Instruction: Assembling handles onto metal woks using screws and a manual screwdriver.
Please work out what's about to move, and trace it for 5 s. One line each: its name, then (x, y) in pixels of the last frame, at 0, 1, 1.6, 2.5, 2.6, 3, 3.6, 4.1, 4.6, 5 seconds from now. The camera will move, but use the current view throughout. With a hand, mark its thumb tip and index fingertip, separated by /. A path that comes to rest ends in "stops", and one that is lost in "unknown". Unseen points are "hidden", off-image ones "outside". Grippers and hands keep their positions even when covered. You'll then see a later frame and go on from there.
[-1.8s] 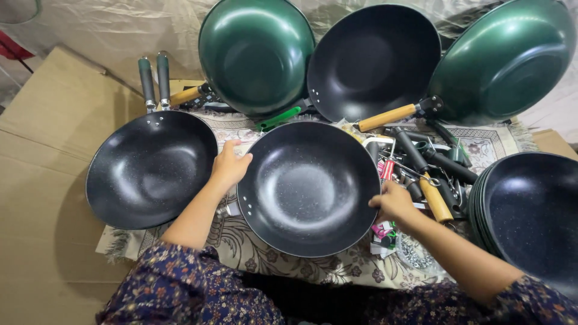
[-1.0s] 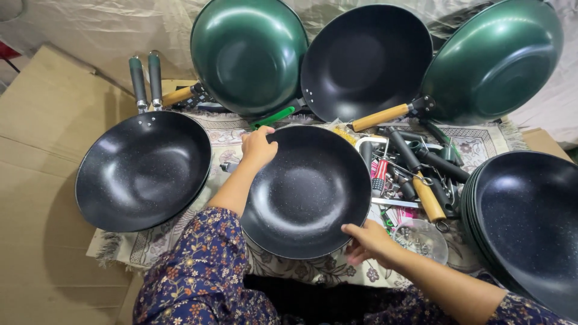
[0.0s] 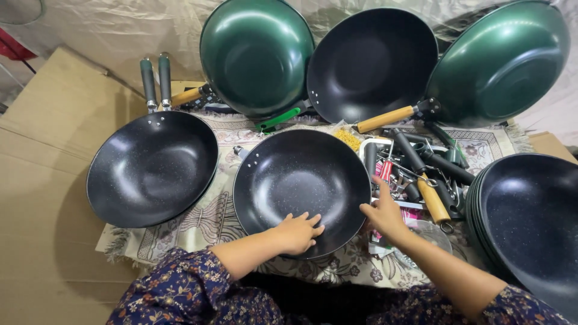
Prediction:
red stars-and-stripes screwdriver: (386, 172) (386, 172) (386, 172) hidden hidden hidden (397, 162) (335, 166) (289, 169) (279, 162)
left hand: (312, 242)/(322, 230) (293, 238)/(291, 240) (296, 236)/(294, 235) (390, 168)/(388, 162) (387, 172)/(391, 152) (387, 174)/(392, 153) (394, 160)/(389, 147) (321, 148)/(306, 143) (249, 155)/(249, 151) (240, 155)/(240, 150)
right hand: (358, 207)/(370, 177) (360, 215)/(361, 209) (357, 213)/(356, 207) (389, 168)/(395, 163) (387, 172)/(394, 164) (385, 174)/(392, 167) (398, 165)/(397, 166) (343, 177)/(341, 168) (294, 178)/(296, 170) (286, 170)/(287, 160)

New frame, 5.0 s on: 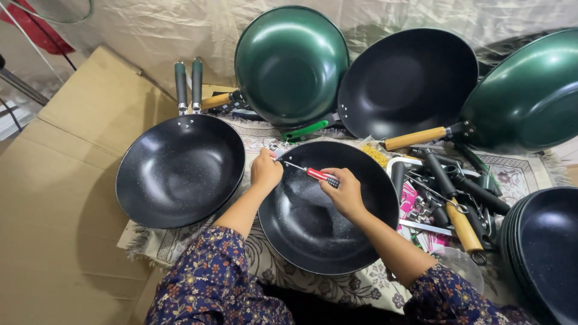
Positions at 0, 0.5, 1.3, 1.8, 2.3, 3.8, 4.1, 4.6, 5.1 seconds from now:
right hand: (321, 183)/(323, 173) (321, 187)/(322, 175) (316, 193)/(314, 179) stops

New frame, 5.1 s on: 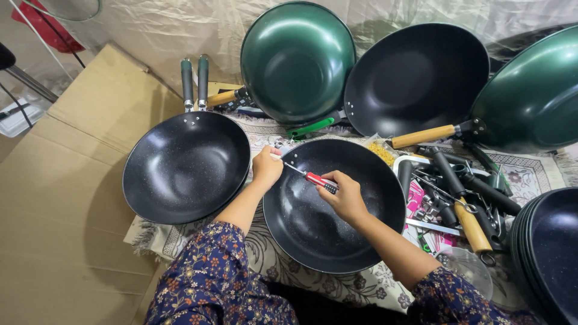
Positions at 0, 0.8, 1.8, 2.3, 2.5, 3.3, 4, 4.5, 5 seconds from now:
red stars-and-stripes screwdriver: (315, 179) (320, 176) (317, 176) (317, 176) (318, 176) (319, 175) (328, 166) (324, 170) (322, 171)
right hand: (318, 188)/(323, 179) (324, 185)/(328, 176) (323, 189)/(328, 177) (320, 183)/(326, 175) (320, 183)/(326, 174) (322, 180)/(327, 175) (332, 172)/(336, 167) (327, 177)/(331, 170) (326, 178)/(330, 171)

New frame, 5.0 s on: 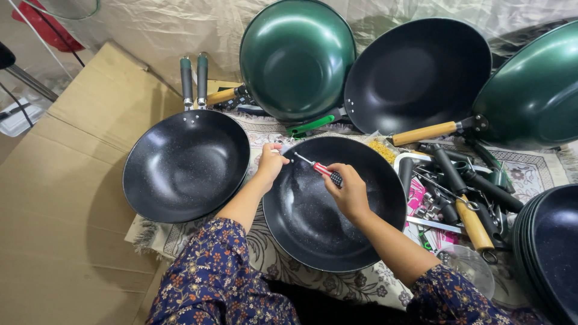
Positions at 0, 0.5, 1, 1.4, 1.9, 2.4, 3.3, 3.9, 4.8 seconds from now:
red stars-and-stripes screwdriver: (322, 170) (316, 171) (315, 171) (318, 169) (315, 172) (315, 170) (318, 167) (318, 168) (358, 150)
left hand: (287, 162)/(279, 148) (287, 161)/(279, 147) (288, 161)/(279, 146) (287, 161)/(279, 146) (287, 162)/(280, 147) (287, 162)/(282, 149) (288, 163)/(282, 149) (288, 163)/(282, 149) (317, 159)/(308, 141)
right hand: (325, 177)/(329, 169) (326, 190)/(324, 177) (319, 183)/(322, 170) (321, 178)/(329, 170) (319, 190)/(329, 177) (317, 187)/(331, 176) (324, 178)/(331, 166) (323, 179)/(331, 167) (367, 147)/(376, 143)

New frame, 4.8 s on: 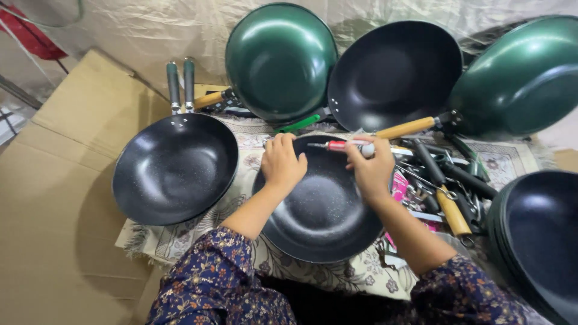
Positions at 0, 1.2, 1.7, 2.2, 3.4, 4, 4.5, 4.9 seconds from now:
black speckled wok without a handle: (321, 199) (322, 200) (322, 200) (322, 200) (320, 200) (315, 205) (304, 206) (305, 200)
red stars-and-stripes screwdriver: (340, 146) (412, 184) (414, 188) (410, 183) (411, 188) stops
left hand: (302, 157)/(293, 140) (432, 194)/(425, 177) (432, 195)/(426, 177) (425, 197)/(425, 176) (269, 180)/(259, 172) (266, 159)/(267, 161) (307, 143)/(309, 147) (344, 151)/(350, 149)
right hand: (348, 144)/(357, 139) (414, 205)/(426, 199) (413, 205)/(424, 195) (413, 204)/(419, 191) (350, 154)/(350, 141) (371, 175)/(373, 170) (367, 227)/(379, 228) (344, 252)/(362, 258)

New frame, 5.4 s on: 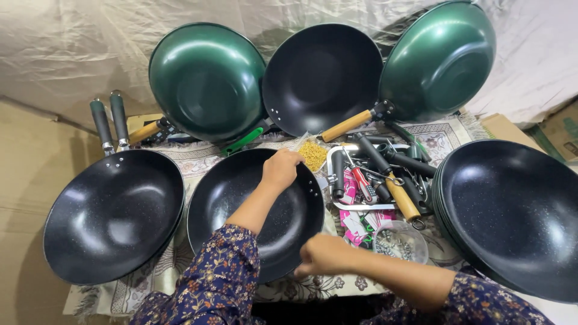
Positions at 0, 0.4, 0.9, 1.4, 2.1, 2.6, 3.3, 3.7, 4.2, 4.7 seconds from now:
black wok handle with green tip: (374, 154) (374, 154) (374, 154) (367, 147) (371, 147) (374, 149) (360, 161) (353, 159) (364, 159) (361, 166)
left hand: (293, 163)/(302, 161) (330, 192)/(327, 179) (334, 188)/(328, 182) (337, 194)/(327, 189) (376, 158)/(374, 148) (379, 156)/(366, 146) (359, 147)/(351, 146) (361, 142)/(343, 130) (380, 173)/(368, 138) (373, 175)/(366, 155)
right hand: (300, 274)/(314, 268) (342, 193)/(341, 172) (341, 190)/(336, 181) (373, 170)/(367, 162) (380, 168)/(391, 157) (381, 165)/(391, 152) (375, 155)/(374, 155) (367, 174)/(366, 166) (363, 180)/(364, 160) (362, 176)/(360, 158)

